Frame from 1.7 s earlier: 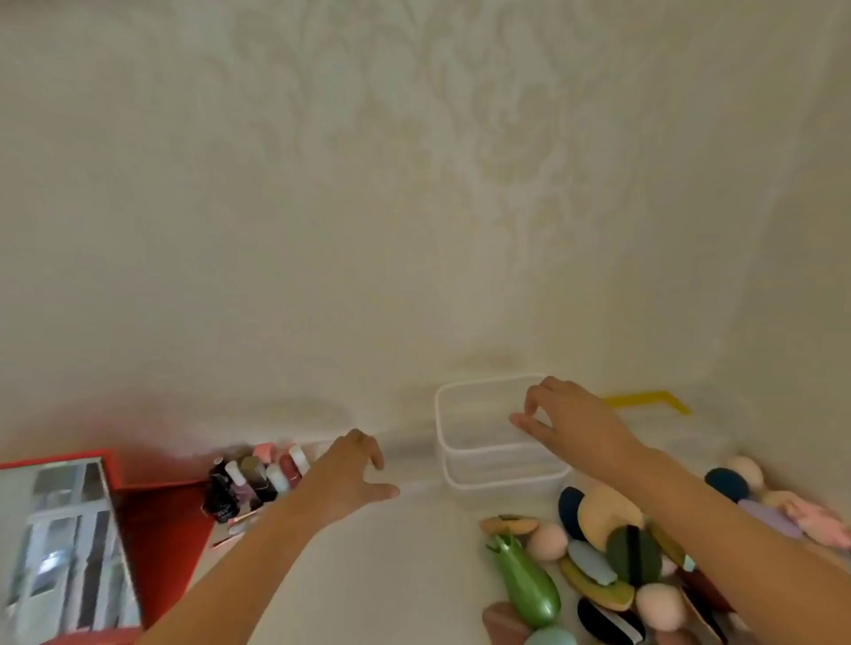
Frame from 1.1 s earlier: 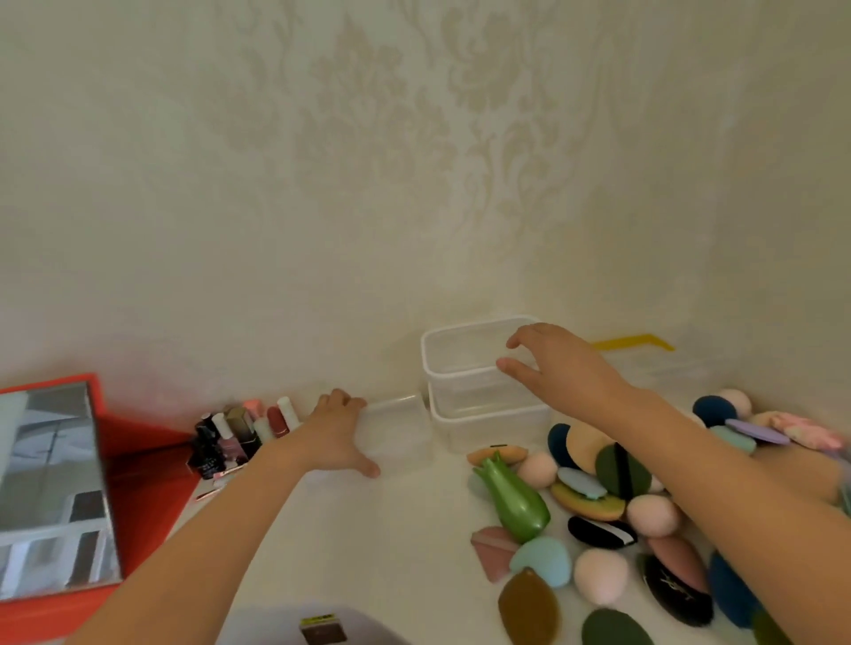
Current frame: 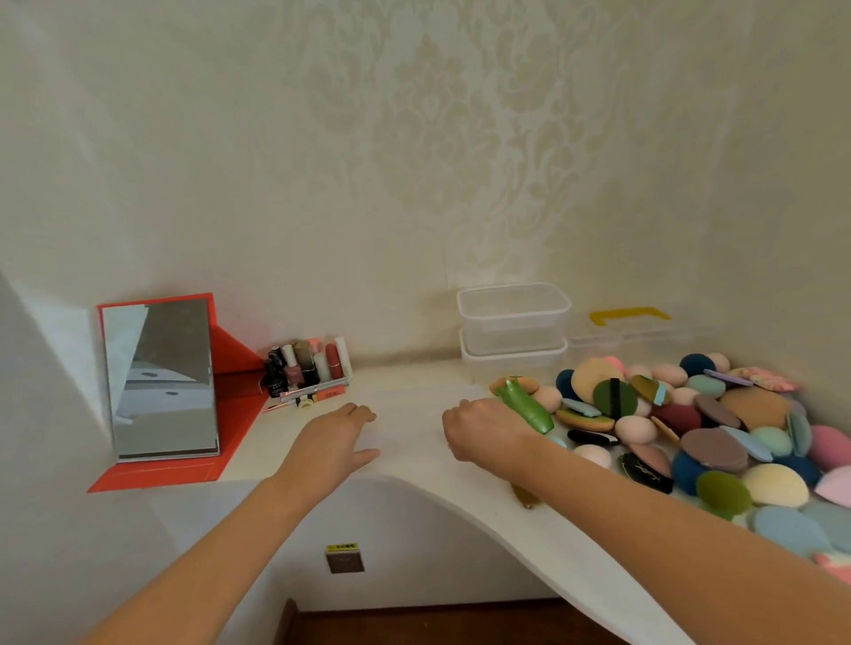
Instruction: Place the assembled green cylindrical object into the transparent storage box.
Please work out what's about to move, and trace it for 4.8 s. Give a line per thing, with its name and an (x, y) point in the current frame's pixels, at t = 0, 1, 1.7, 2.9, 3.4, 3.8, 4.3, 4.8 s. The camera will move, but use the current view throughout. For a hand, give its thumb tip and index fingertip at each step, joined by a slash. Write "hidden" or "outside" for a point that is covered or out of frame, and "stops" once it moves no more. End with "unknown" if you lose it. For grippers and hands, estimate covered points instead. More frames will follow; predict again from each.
transparent storage box with hinged lid: (407, 436) (408, 419) (406, 432) (397, 413) stops
green mushroom-shaped puff with handle: (723, 495) (723, 495) (723, 495) (710, 501) (681, 396) (675, 384) (484, 343) (478, 353)
green vase-shaped case body: (524, 404) (524, 404) (524, 404) (524, 404) (524, 404) (524, 404) (524, 404) (517, 389)
green rounded case cap: (541, 423) (541, 423) (541, 423) (541, 423) (541, 423) (541, 423) (541, 423) (537, 398)
left hand: (383, 442)/(378, 403) (365, 383)/(346, 397) (348, 401)/(347, 411) (489, 408)/(489, 389) (634, 416)/(628, 388) (672, 395)/(682, 396) (480, 345)/(483, 352) (468, 357)/(477, 362)
right hand: (461, 425)/(463, 431) (470, 461)/(474, 410) (477, 465)/(483, 441) (673, 470)/(696, 464) (682, 366)/(694, 362) (747, 356)/(760, 371) (582, 383)/(596, 385) (514, 414)/(519, 387)

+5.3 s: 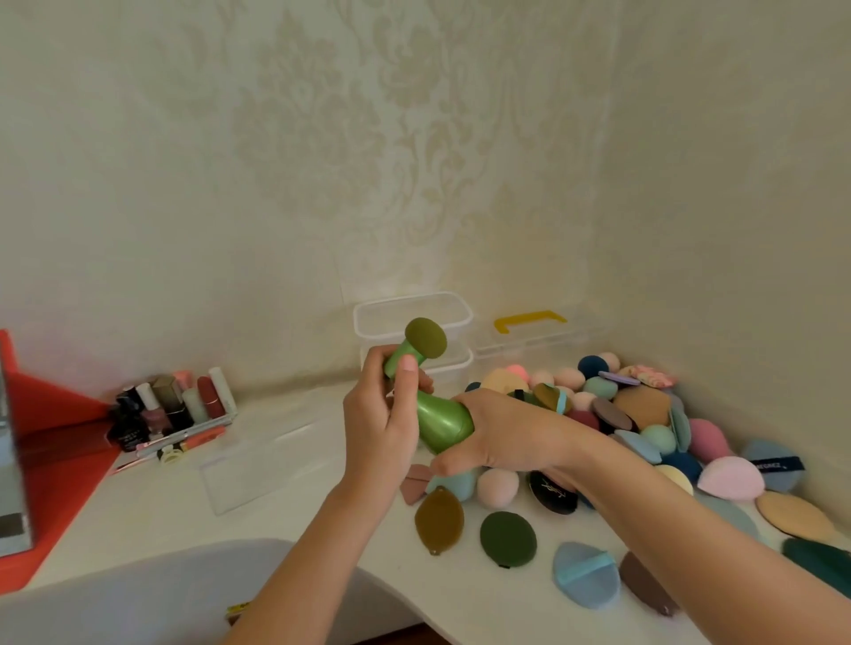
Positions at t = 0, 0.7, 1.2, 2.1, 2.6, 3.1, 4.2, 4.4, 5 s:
transparent storage box with hinged lid: (273, 465) (273, 465) (273, 465) (273, 465) (273, 465) (273, 465) (273, 465) (273, 465) (262, 499)
green mushroom-shaped puff with handle: (419, 343) (395, 355) (470, 409) (479, 406) (475, 409) hidden hidden hidden hidden
green vase-shaped case body: (436, 418) (418, 412) (433, 473) (418, 404) (440, 420) (451, 426) (275, 367) (230, 404) (276, 475)
green rounded case cap: (460, 426) (505, 396) (496, 409) (519, 408) (498, 412) (486, 416) (305, 354) (253, 391) (302, 478)
left hand: (408, 357)/(420, 361) (382, 348)/(400, 384) (470, 393)/(456, 422) (412, 349)/(407, 381) (432, 368)/(426, 393) (437, 379)/(450, 402) (260, 356)/(259, 356) (230, 407)/(227, 400) (258, 477)/(286, 451)
right hand: (426, 471)/(452, 444) (496, 417)/(493, 368) (462, 446)/(454, 365) (485, 419)/(484, 388) (455, 439)/(461, 366) (497, 385)/(458, 371) (353, 374)/(360, 339) (328, 434)/(319, 375) (355, 447)/(358, 418)

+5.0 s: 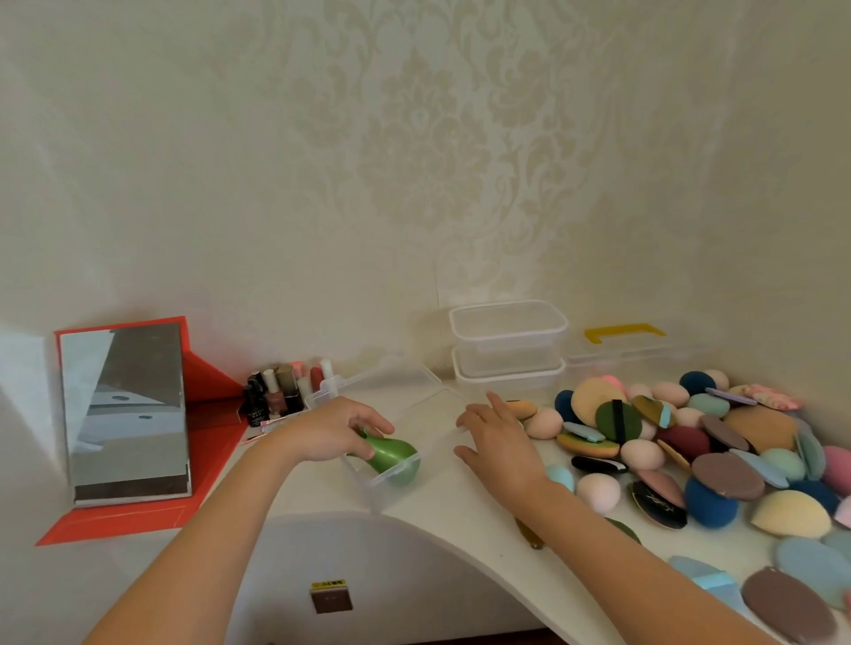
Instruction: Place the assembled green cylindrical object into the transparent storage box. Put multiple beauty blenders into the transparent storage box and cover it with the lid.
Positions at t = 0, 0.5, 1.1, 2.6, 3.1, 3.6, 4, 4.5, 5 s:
transparent storage box with hinged lid: (383, 472) (408, 479) (420, 477) (427, 484) (434, 486) (441, 493) (437, 498) (438, 498) (441, 490)
green vase-shaped case body: (388, 455) (417, 468) hidden (412, 503) stops
green rounded case cap: (408, 461) (424, 451) hidden hidden hidden hidden hidden hidden hidden
orange flat puff: (520, 408) (520, 408) (505, 408) (465, 420) (470, 422) (469, 422) (474, 435) (475, 427) (477, 419)
tan and olive flat puff: (588, 446) (588, 446) hidden hidden hidden (559, 409) (466, 398) (459, 426) (464, 427)
left hand: (370, 456)/(393, 436) (371, 451)/(404, 441) (439, 436)/(416, 466) (459, 467)/(473, 431) (463, 471)/(477, 428) (468, 468)/(473, 426) (465, 469)/(473, 434) (454, 461)/(456, 473) (473, 462)/(469, 442)
right hand: (454, 439)/(455, 413) (462, 436)/(463, 403) (518, 397)/(512, 374) (464, 407)/(469, 401) (567, 455)/(573, 431) (555, 402)/(573, 406) (479, 384)/(485, 387) (468, 410)/(471, 419) (499, 385)/(502, 391)

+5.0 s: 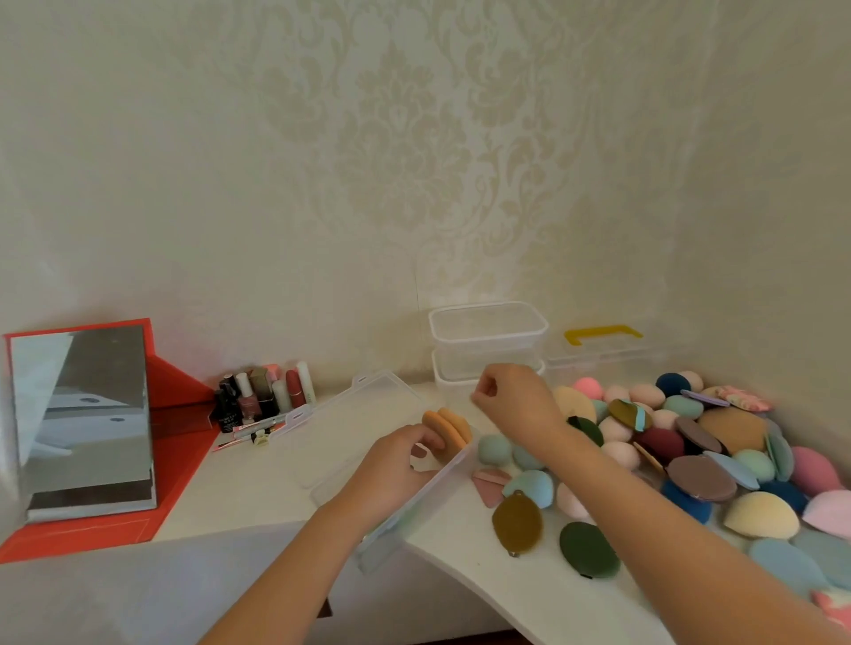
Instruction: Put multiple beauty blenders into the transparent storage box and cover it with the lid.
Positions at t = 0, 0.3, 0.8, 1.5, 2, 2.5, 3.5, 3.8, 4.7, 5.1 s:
transparent storage box with hinged lid: (415, 503) (417, 494) (424, 487) (421, 502) (430, 492) (450, 494) (440, 496) (431, 503) (439, 504) (443, 495)
orange flat puff: (456, 424) (454, 417) (461, 415) (471, 410) (479, 407) stops
tan and olive flat puff: (443, 432) (442, 425) (448, 423) (464, 418) (476, 413) stops
beige round puff: (573, 403) (554, 413) (477, 376) (440, 430) (448, 431) (463, 434) hidden hidden (449, 418) (456, 423)
large tan teardrop puff: (734, 430) (734, 430) (734, 430) (734, 430) (734, 430) (653, 425) (474, 415) (447, 430) (447, 429) (453, 439)
left hand: (451, 469)/(448, 448) (446, 455)/(448, 433) (458, 452)/(452, 447) (449, 463)/(445, 456) (458, 464)/(452, 416) (465, 457)/(460, 412) (463, 452)/(450, 423) (465, 460)/(439, 430) (468, 450)/(450, 430) (469, 456)/(453, 443)
right hand: (479, 390)/(481, 395) (569, 395)/(566, 381) (482, 376)/(493, 371) (455, 420)/(450, 428) (479, 395)/(474, 401) (704, 391)/(729, 397) (481, 411)/(495, 411) (460, 429)/(471, 429) (459, 438)/(468, 433) (520, 413)/(516, 416)

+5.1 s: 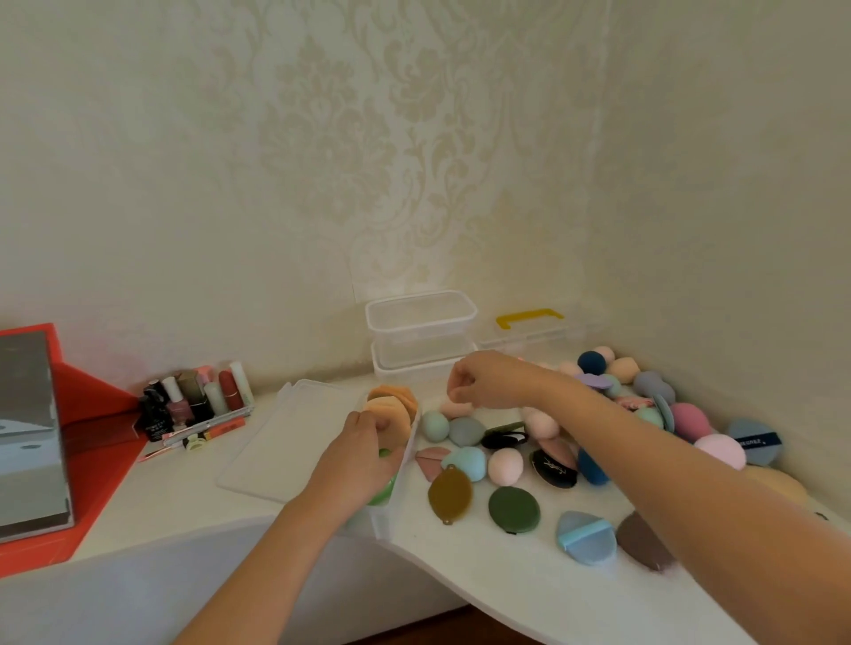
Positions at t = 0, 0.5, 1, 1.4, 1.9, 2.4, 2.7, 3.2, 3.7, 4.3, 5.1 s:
transparent storage box with hinged lid: (380, 476) (381, 483) (389, 498) (398, 489) (413, 443) (411, 435) (408, 437) (393, 435) (384, 459) (311, 453) (364, 481)
large tan teardrop puff: (387, 422) (386, 433) (386, 439) (395, 441) (410, 397) (406, 392) (405, 393) (385, 389) (379, 413) (300, 418) (364, 420)
small green mini puff: hidden hidden hidden hidden hidden hidden hidden hidden (536, 456) (514, 431) (381, 417)
left hand: (404, 437)/(390, 427) (410, 439)/(390, 431) (429, 449)/(388, 431) (437, 493)/(411, 421) (454, 445)/(408, 379) (453, 435)/(416, 389) (447, 437)/(416, 383) (417, 432)/(399, 377) (412, 464)/(394, 404) (349, 450)/(320, 422) (355, 445)/(368, 421)
right hand: (450, 393)/(447, 396) (556, 417)/(546, 416) (561, 527)/(557, 495) (698, 485)/(706, 470) (659, 404)/(662, 406) (531, 405)/(527, 383) (577, 411)/(556, 400) (510, 455)/(529, 445) (536, 465)/(533, 449) (515, 435)/(519, 425) (388, 420)/(387, 407)

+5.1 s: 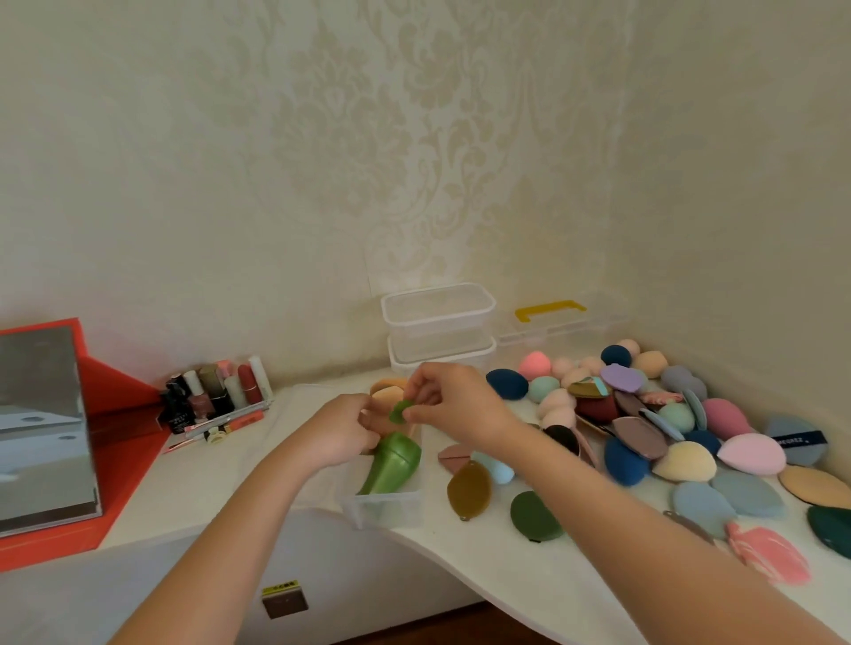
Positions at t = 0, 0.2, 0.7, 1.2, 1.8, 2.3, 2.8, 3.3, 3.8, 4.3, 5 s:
transparent storage box with hinged lid: (383, 476) (393, 482) (392, 482) (400, 463) (402, 458) (400, 467) (405, 470) (407, 474) (412, 458) stops
large tan teardrop puff: (383, 415) (387, 413) (396, 409) (405, 405) stops
small green mini puff: (400, 412) (375, 433) hidden hidden hidden (381, 458) hidden hidden hidden hidden hidden
bright pink egg-shaped beauty blender: (535, 364) (535, 364) (535, 364) (534, 365) (533, 366) (396, 420) (387, 488) (396, 485) stops
dark blue beauty blender: (616, 355) (616, 355) (616, 355) (616, 355) (616, 355) (616, 355) (616, 355) (616, 355) (616, 355) (616, 355) (593, 343)
left hand: (374, 440)/(386, 416) (400, 464)/(394, 418) (399, 452)/(378, 415) (411, 422)/(395, 405) (418, 429)/(395, 401) (369, 416)/(391, 414) (375, 436)/(396, 411) (396, 462)/(404, 422) (438, 446)/(410, 406) (441, 446)/(435, 410) (366, 417)/(396, 411)
right hand: (407, 415)/(406, 402) (385, 434)/(380, 423) (382, 428)/(373, 426) (523, 359)/(521, 363) (531, 368)/(546, 358) (402, 426)/(394, 395) (384, 474)/(367, 461) (394, 455)/(390, 437) (495, 415)/(493, 411) (719, 437)/(694, 398) (609, 344)/(594, 337)

